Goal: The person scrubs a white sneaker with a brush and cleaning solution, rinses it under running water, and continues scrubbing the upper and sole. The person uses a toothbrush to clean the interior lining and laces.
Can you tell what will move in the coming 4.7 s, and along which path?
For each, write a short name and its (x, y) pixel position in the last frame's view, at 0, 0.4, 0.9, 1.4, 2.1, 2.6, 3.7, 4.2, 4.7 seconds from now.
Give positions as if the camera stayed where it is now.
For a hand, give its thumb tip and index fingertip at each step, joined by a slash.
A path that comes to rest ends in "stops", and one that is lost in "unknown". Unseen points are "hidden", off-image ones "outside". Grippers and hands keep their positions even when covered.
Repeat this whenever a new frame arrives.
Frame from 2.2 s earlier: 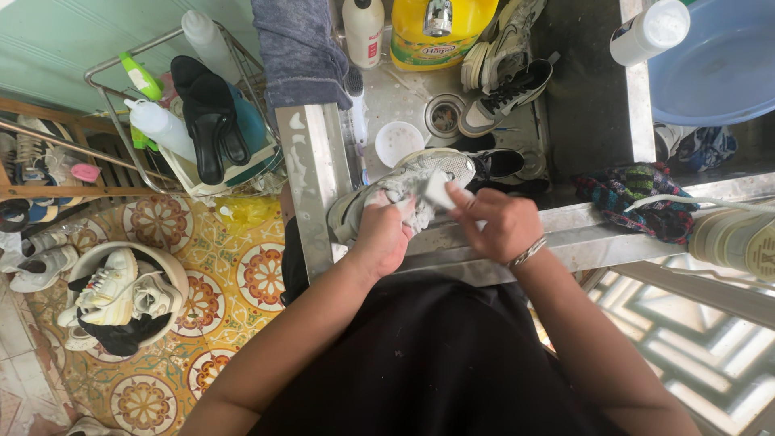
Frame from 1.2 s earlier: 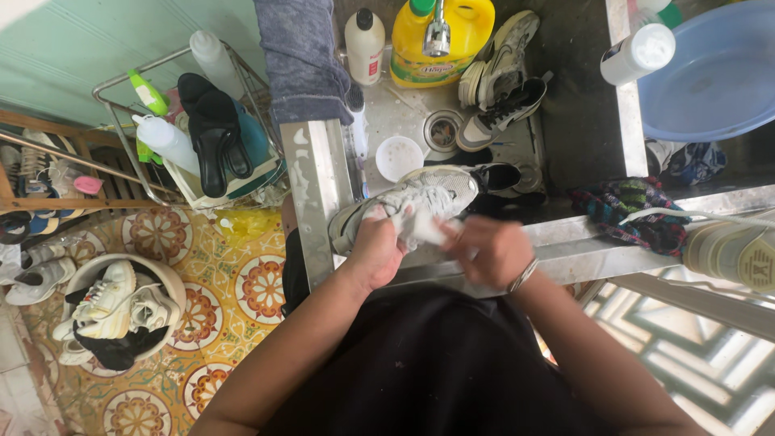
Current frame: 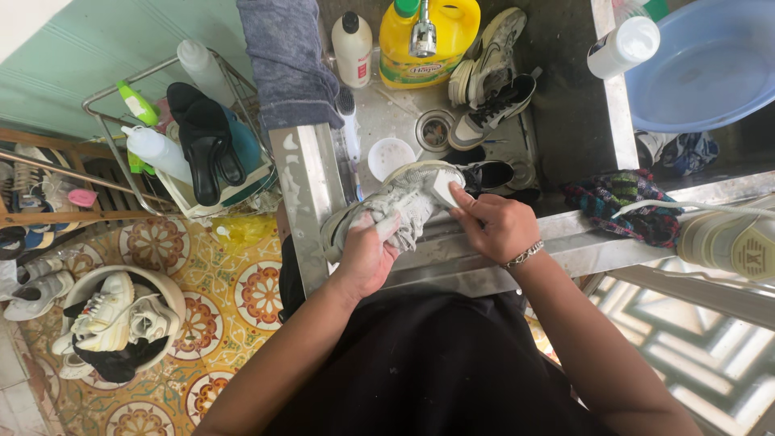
white scrub brush: (458, 197) (461, 196) (440, 207) (424, 235) (439, 208) (438, 217) (432, 225) (416, 230) (424, 213)
right hand: (449, 220)/(443, 195) (460, 209)/(457, 178) (436, 228)/(426, 201) (438, 249)/(420, 216) (439, 232)/(428, 204) (440, 235)/(423, 211) (444, 237)/(423, 212) (433, 235)/(420, 207) (437, 230)/(416, 198)

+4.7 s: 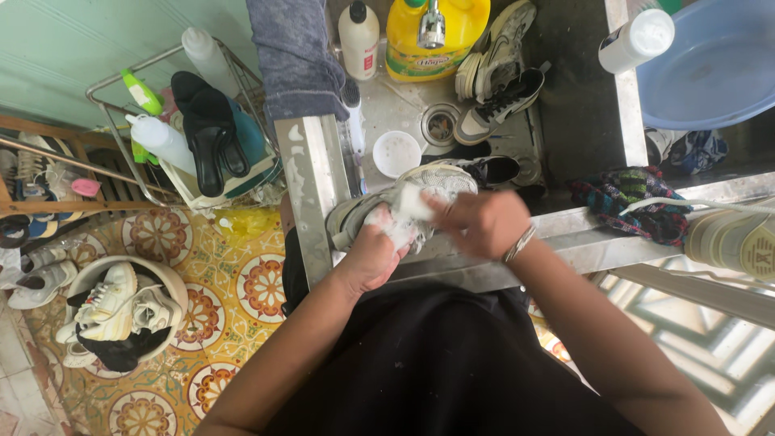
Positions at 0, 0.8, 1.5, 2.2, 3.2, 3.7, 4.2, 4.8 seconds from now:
white mesh sneaker: (400, 206) (400, 208) (335, 189) (361, 233) (392, 250) (392, 249) (387, 250) (385, 250)
white scrub brush: (429, 207) (460, 193) (403, 155) (429, 153) (466, 197) (449, 214) (427, 230) (428, 220)
left hand: (407, 220)/(411, 200) (417, 240)/(418, 206) (349, 200)/(318, 201) (353, 244)/(379, 215) (410, 262)/(418, 211) stops
right hand: (441, 224)/(421, 192) (451, 214)/(443, 185) (416, 168)/(411, 158) (438, 168)/(441, 147) (450, 215)/(452, 189) (444, 225)/(443, 200) (441, 231)/(435, 203) (442, 221)/(440, 191)

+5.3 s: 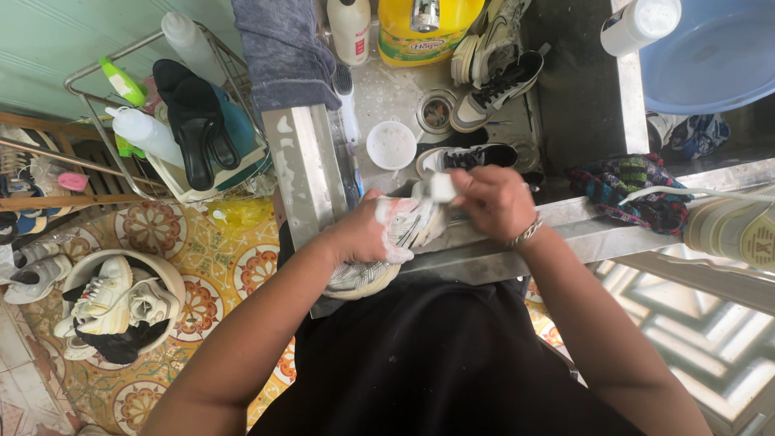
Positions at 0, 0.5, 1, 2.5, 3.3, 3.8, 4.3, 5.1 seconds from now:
white mesh sneaker: (387, 246) (387, 245) (386, 247) (404, 242) (411, 198) stops
white scrub brush: (454, 188) (452, 192) (432, 222) (468, 178) (468, 218) (458, 220) (474, 204) (460, 190)
left hand: (409, 262)/(419, 206) (411, 262)/(421, 212) (408, 262)/(417, 210) (408, 268)/(427, 219) (444, 238)/(429, 216) (435, 238)/(432, 218) (424, 217)/(428, 209) (428, 227)/(435, 220)
right hand: (446, 205)/(442, 188) (447, 213)/(436, 184) (443, 220)/(435, 188) (470, 186)/(471, 170) (463, 224)/(461, 201) (456, 232)/(452, 207) (468, 210)/(469, 185) (452, 177)/(466, 192)

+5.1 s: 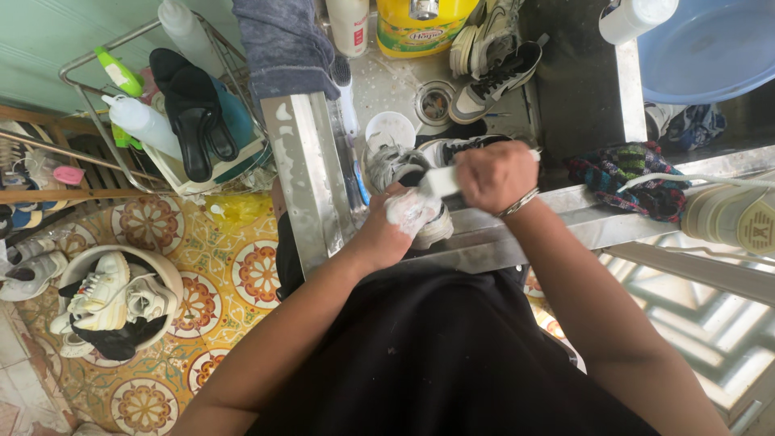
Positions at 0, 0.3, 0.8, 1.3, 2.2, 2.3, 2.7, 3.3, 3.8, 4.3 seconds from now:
white mesh sneaker: (406, 189) (405, 188) (403, 187) (406, 192) (407, 194) (401, 186) (375, 191) (365, 198) (367, 201) (364, 195)
white scrub brush: (457, 178) (456, 181) (438, 206) (458, 188) (457, 192) (434, 219) (453, 186) (383, 230) (407, 194) (385, 222)
left hand: (425, 216)/(432, 209) (424, 218)/(432, 206) (419, 221)/(433, 196) (420, 218)/(429, 192) (417, 224)/(430, 195) (417, 234)/(431, 202) (401, 241)/(389, 210) (389, 248)/(379, 208) (392, 244)/(379, 208) (390, 249)/(383, 214)
right hand: (448, 165)/(463, 180) (450, 167)/(466, 183) (456, 179)/(472, 190) (456, 176)/(463, 185) (454, 184)/(460, 186) (449, 193)/(455, 194) (459, 169)/(463, 175) (396, 191)/(411, 200) (404, 182)/(417, 193) (399, 191)/(414, 198)

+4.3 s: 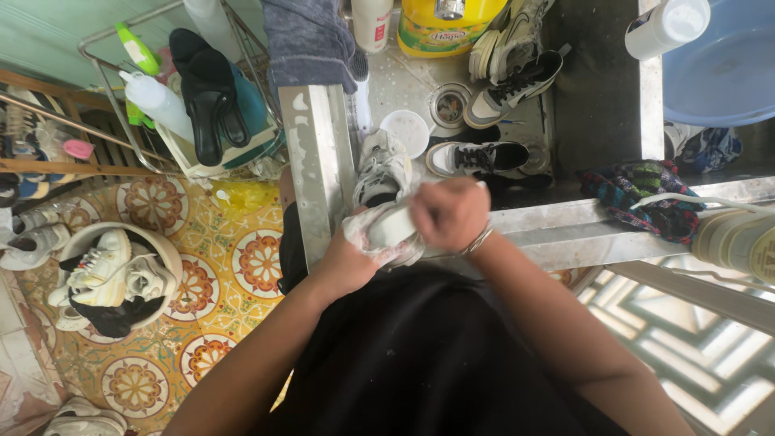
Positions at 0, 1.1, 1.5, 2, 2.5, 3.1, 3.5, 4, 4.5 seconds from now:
white mesh sneaker: (385, 191) (391, 192) (393, 193) (424, 150) (402, 183) (355, 188) (336, 198) (365, 180) (377, 186)
white scrub brush: (404, 220) (438, 189) (465, 161) (476, 149) (441, 157) (439, 120) (432, 147) (420, 191) (420, 187)
left hand: (406, 248)/(401, 212) (412, 241)/(404, 206) (400, 250)/(407, 210) (409, 253)/(428, 223) (389, 177)/(388, 161) (332, 198)/(333, 208) (320, 212)/(322, 219) (375, 197)/(374, 207) (382, 201)/(380, 190)
right hand: (422, 190)/(436, 199) (432, 176)/(450, 191) (469, 157)/(485, 167) (439, 198)/(443, 167) (420, 203)/(424, 170) (438, 138)/(439, 132) (413, 148)/(413, 143) (441, 219)/(427, 194) (427, 217)/(417, 185)

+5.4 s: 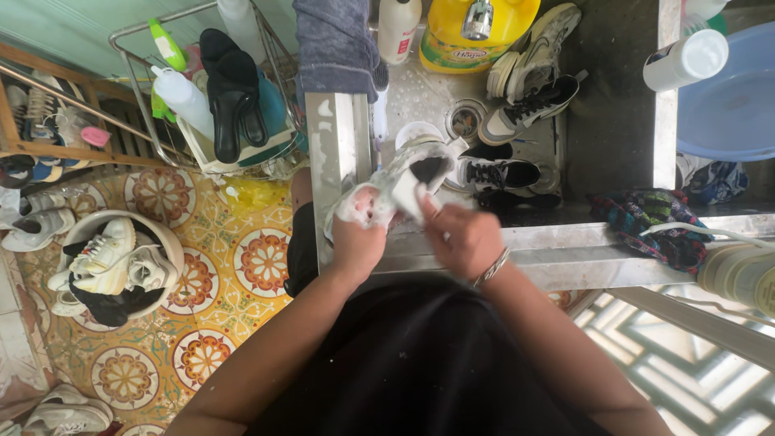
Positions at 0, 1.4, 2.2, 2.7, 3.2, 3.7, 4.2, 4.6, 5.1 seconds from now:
white mesh sneaker: (392, 191) (405, 180) (392, 155) (382, 137) (416, 142) (451, 160) (464, 152) (474, 157) (460, 154)
white scrub brush: (415, 201) (497, 149) (444, 128) (471, 148) (500, 170) (477, 189) (486, 197) (489, 216) (474, 225)
left hand: (392, 205)/(395, 200) (393, 205)/(401, 199) (360, 134)/(401, 134) (346, 118)/(391, 118) (385, 125)/(413, 126) (426, 139)/(453, 140) (435, 129)/(452, 130) (451, 142)/(464, 146) (432, 128)/(466, 133)
right hand: (434, 225)/(422, 195) (474, 177)/(497, 135) (463, 156)/(450, 131) (414, 167)/(409, 162) (512, 199)/(505, 165) (481, 183)/(478, 169) (483, 195)/(488, 186) (483, 219)/(488, 202) (472, 221)/(472, 206)

